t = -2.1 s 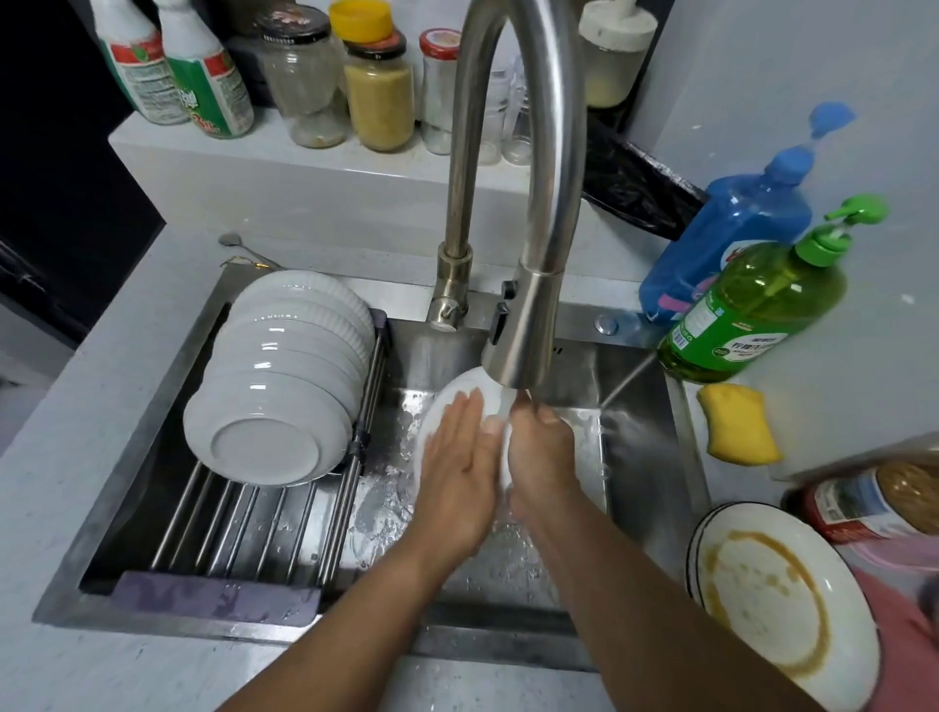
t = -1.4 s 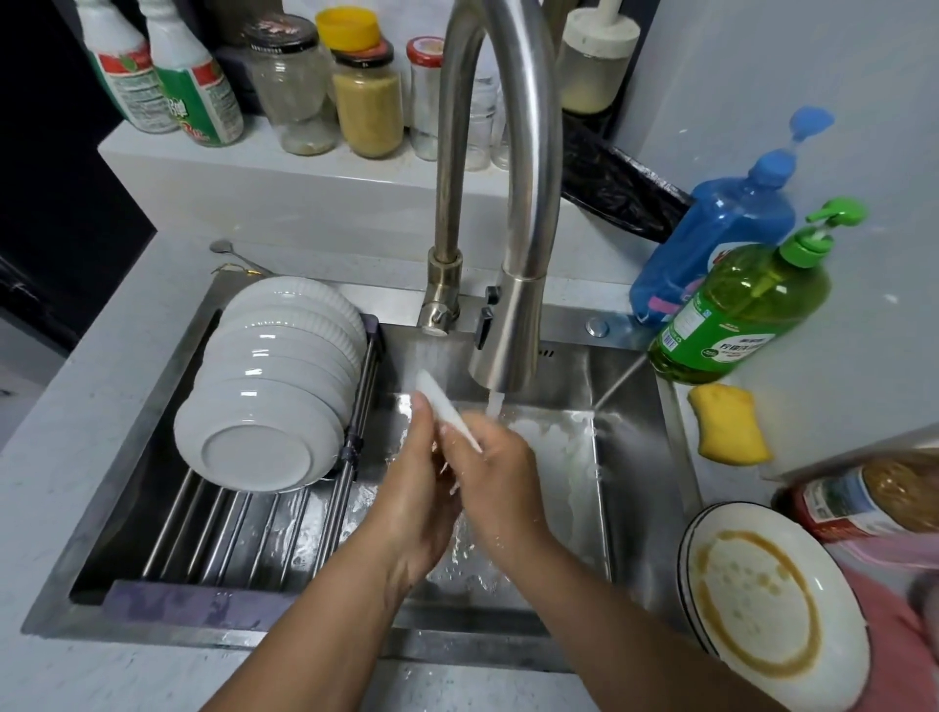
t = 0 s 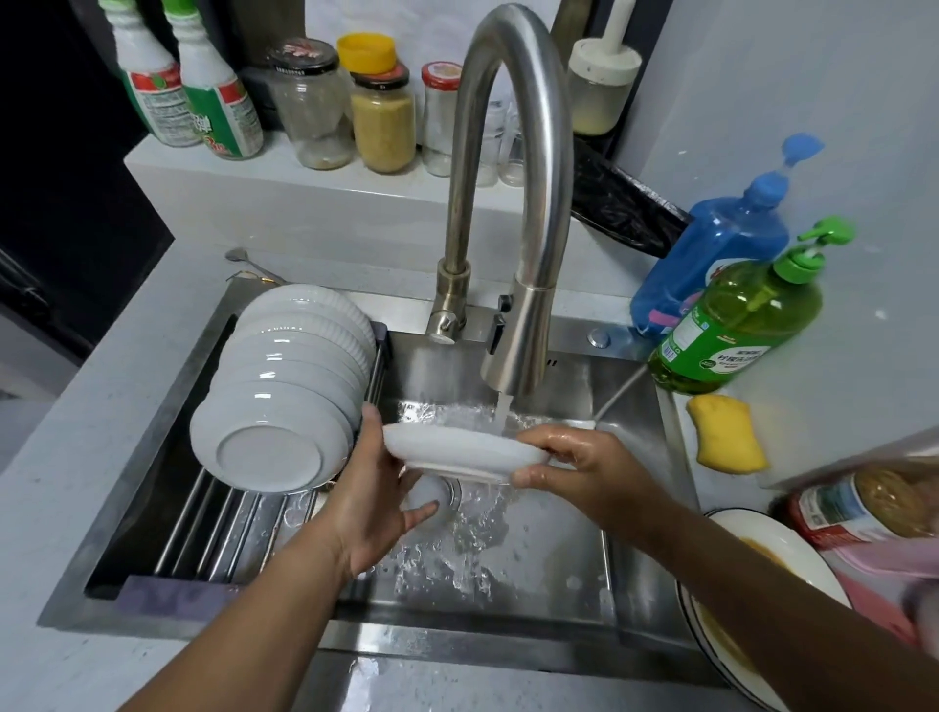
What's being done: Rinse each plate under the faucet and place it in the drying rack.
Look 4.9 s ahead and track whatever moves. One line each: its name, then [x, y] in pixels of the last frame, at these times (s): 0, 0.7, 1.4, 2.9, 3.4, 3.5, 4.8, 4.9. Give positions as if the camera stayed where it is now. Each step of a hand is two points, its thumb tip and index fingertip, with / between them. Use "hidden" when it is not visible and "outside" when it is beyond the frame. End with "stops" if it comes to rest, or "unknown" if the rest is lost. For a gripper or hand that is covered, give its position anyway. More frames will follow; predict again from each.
plain white plate: [465, 452] [374, 436] [289, 468] [265, 463] stops
ribbed white plate with dark rim: [770, 587] [770, 587] [770, 587] [770, 587] [757, 617] [754, 615] [506, 459] [492, 441]
left hand: [371, 405]/[426, 428] [298, 455]/[283, 438] [210, 477]/[211, 465] [487, 484]/[476, 435] [719, 553]/[677, 551] [712, 553]/[673, 538] [455, 481]/[443, 465] [443, 480]/[436, 437]
right hand: [517, 478]/[507, 452] [431, 451]/[441, 418] [308, 469]/[338, 460] [568, 486]/[570, 502] [718, 464]/[717, 477] [720, 467]/[717, 476] [563, 455]/[566, 447] [552, 454]/[572, 448]

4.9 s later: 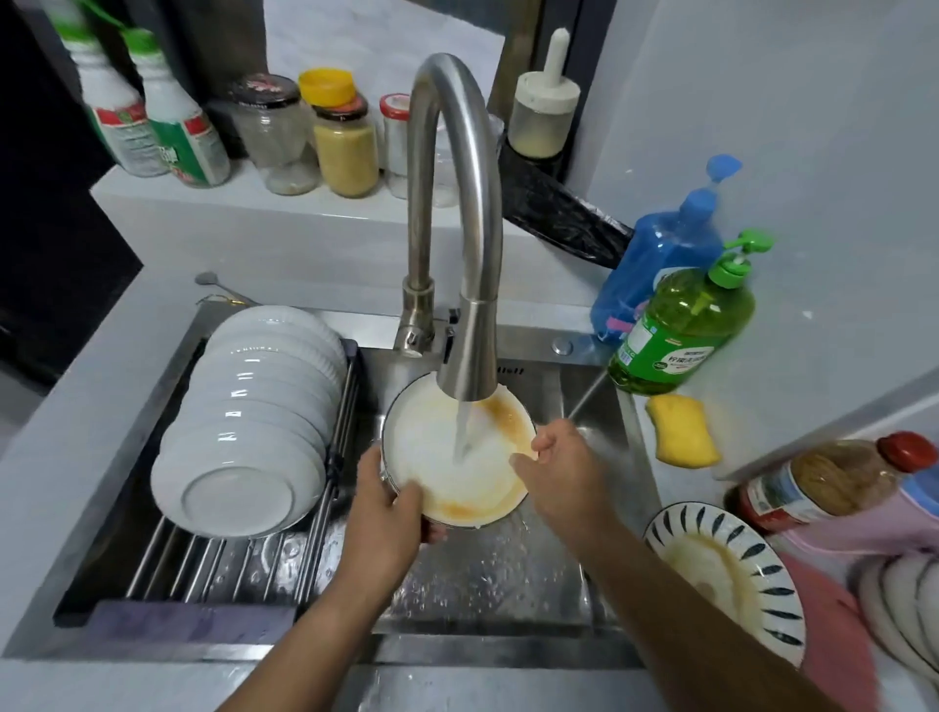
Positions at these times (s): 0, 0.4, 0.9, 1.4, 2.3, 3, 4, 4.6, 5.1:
ribbed white plate with dark rim: [458, 448] [462, 443] [454, 438] [467, 463] [461, 488] [430, 450] [449, 479] [442, 480] [457, 473]
left hand: [410, 487]/[403, 447] [429, 482]/[425, 457] [424, 475]/[385, 415] [451, 508]/[466, 484] [445, 463]/[462, 449] [414, 428]/[413, 413] [456, 476]/[456, 442] [436, 463]/[439, 441] [444, 435]/[432, 403]
right hand: [515, 457]/[533, 450] [525, 457]/[518, 454] [518, 469]/[505, 461] [522, 427]/[517, 461] [428, 405]/[424, 405] [480, 421]/[458, 438] [456, 420]/[472, 426] [475, 425]/[481, 424] [468, 404]/[464, 423]

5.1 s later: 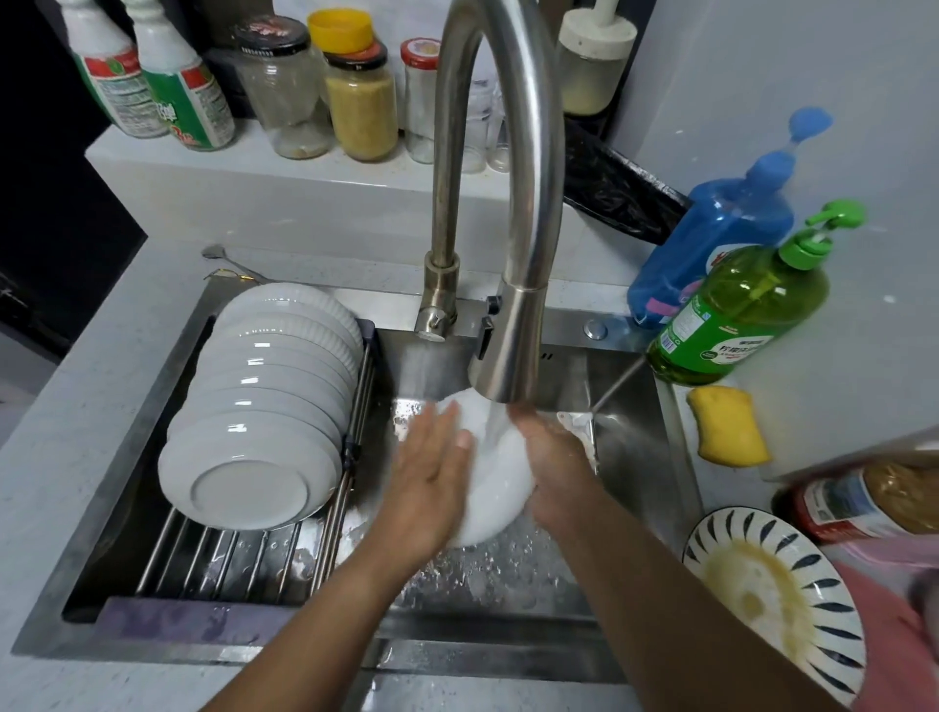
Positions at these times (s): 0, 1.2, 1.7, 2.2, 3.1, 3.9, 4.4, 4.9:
ribbed white plate with dark rim: [481, 467] [441, 438] [481, 451] [443, 420] [458, 455] [391, 448] [278, 465] [262, 474]
left hand: [473, 433]/[457, 395] [392, 419]/[427, 435] [395, 417]/[453, 439] [391, 406]/[397, 392] [397, 468]/[386, 421] [303, 446]/[334, 457] [151, 449]/[208, 471] [167, 466]/[207, 497]
right hand: [497, 396]/[491, 414] [426, 494]/[405, 478] [415, 462]/[395, 425] [503, 455]/[501, 457] [529, 451]/[509, 433] [452, 443]/[430, 463] [313, 457]/[317, 508] [253, 495]/[279, 501]

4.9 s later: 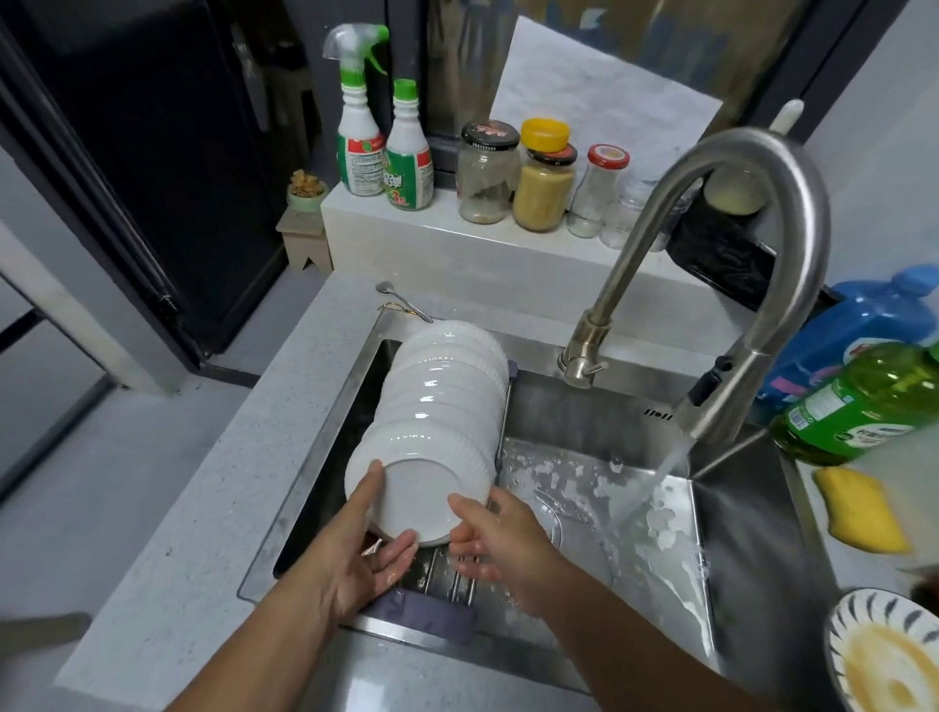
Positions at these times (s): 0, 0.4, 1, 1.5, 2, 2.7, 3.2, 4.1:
ribbed white plate with dark rim: [418, 482] [419, 487] [411, 485] [398, 490] stops
white plate with blue petal pattern: [889, 664] [889, 664] [889, 664] [889, 664] [889, 664] [899, 707] [813, 594] [621, 470]
left hand: [385, 457]/[391, 492] [388, 465]/[391, 495] [439, 457]/[449, 487] [528, 457]/[536, 460] [690, 514]/[707, 523] [873, 620]/[870, 622] [751, 556]/[762, 553] [613, 520]/[601, 484]
right hand: [448, 494]/[457, 505] [464, 513]/[465, 510] [617, 459]/[599, 468] [669, 473]/[655, 472] [759, 508]/[742, 505] [839, 518]/[822, 508] [794, 512]/[768, 496] [680, 499]/[695, 482]

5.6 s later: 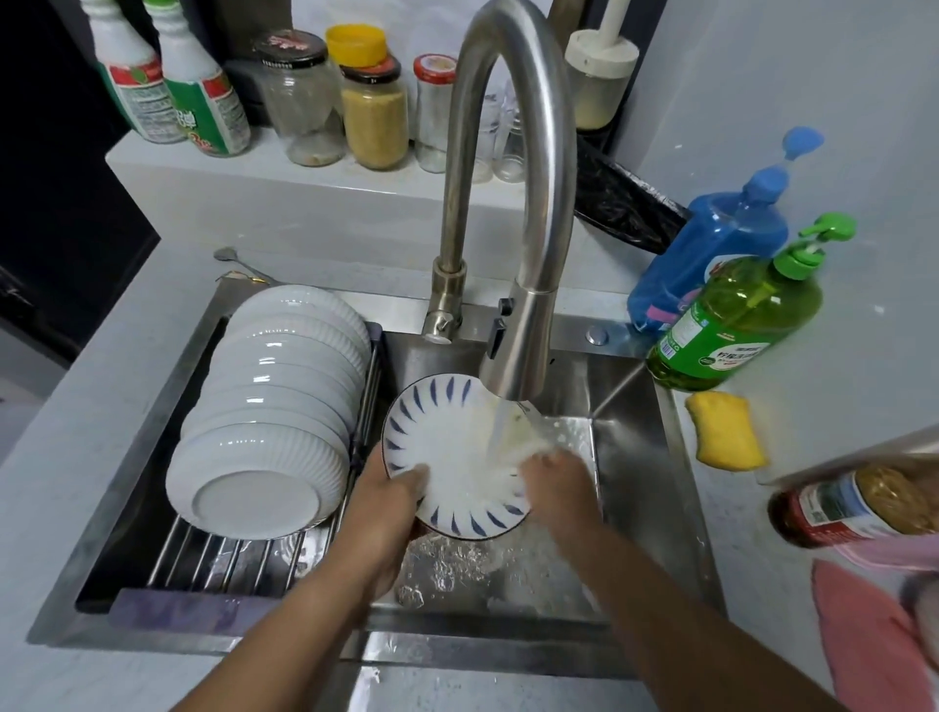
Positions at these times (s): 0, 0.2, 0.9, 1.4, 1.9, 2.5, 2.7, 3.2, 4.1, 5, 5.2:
white plate with blue petal pattern: [462, 455] [477, 469] [490, 454] [471, 452] [493, 483] [447, 450] [446, 441] [458, 497] [495, 474] [467, 497] [453, 485]
left hand: [425, 472]/[424, 433] [422, 440]/[445, 440] [416, 415]/[467, 435] [394, 388]/[438, 425] [486, 454]/[481, 462] [405, 419]/[417, 421] [449, 420]/[440, 408] [490, 524]/[492, 463] [529, 462]/[527, 422] [484, 502]/[483, 443] [463, 495]/[458, 444]
right hand: [530, 461]/[526, 469] [518, 432]/[515, 423] [439, 457]/[419, 431] [507, 466]/[500, 457] [489, 392]/[484, 407] [509, 420]/[496, 431] [508, 414]/[478, 441] [428, 384]/[439, 400] [536, 430]/[516, 446] [434, 388]/[454, 408] [446, 377]/[466, 422]

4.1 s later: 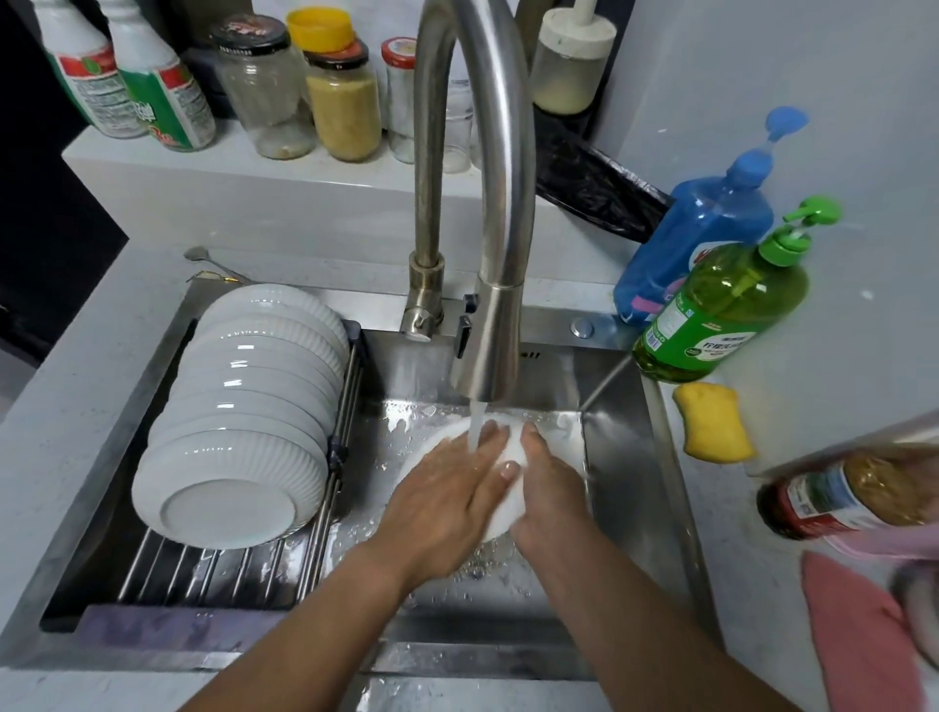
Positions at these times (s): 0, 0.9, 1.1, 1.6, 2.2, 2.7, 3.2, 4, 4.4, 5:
white plate with blue petal pattern: [472, 477] [445, 502] [430, 491] [437, 431] [483, 462] [447, 470] [454, 483] [320, 475] [181, 511] [194, 512]
left hand: [508, 463]/[508, 421] [464, 505]/[463, 443] [441, 500]/[437, 445] [413, 429]/[432, 436] [403, 418]/[460, 438] [377, 408]/[421, 438] [386, 445]/[422, 453] [232, 447]/[298, 456] [68, 444]/[185, 469] [121, 453]/[187, 481]
right hand: [519, 428]/[499, 444] [411, 388]/[434, 407] [423, 376]/[447, 421] [449, 451]/[459, 457] [423, 454]/[420, 422] [524, 444]/[525, 412] [535, 483]/[510, 487] [411, 468]/[401, 455] [276, 492]/[285, 488] [246, 497]/[281, 518]

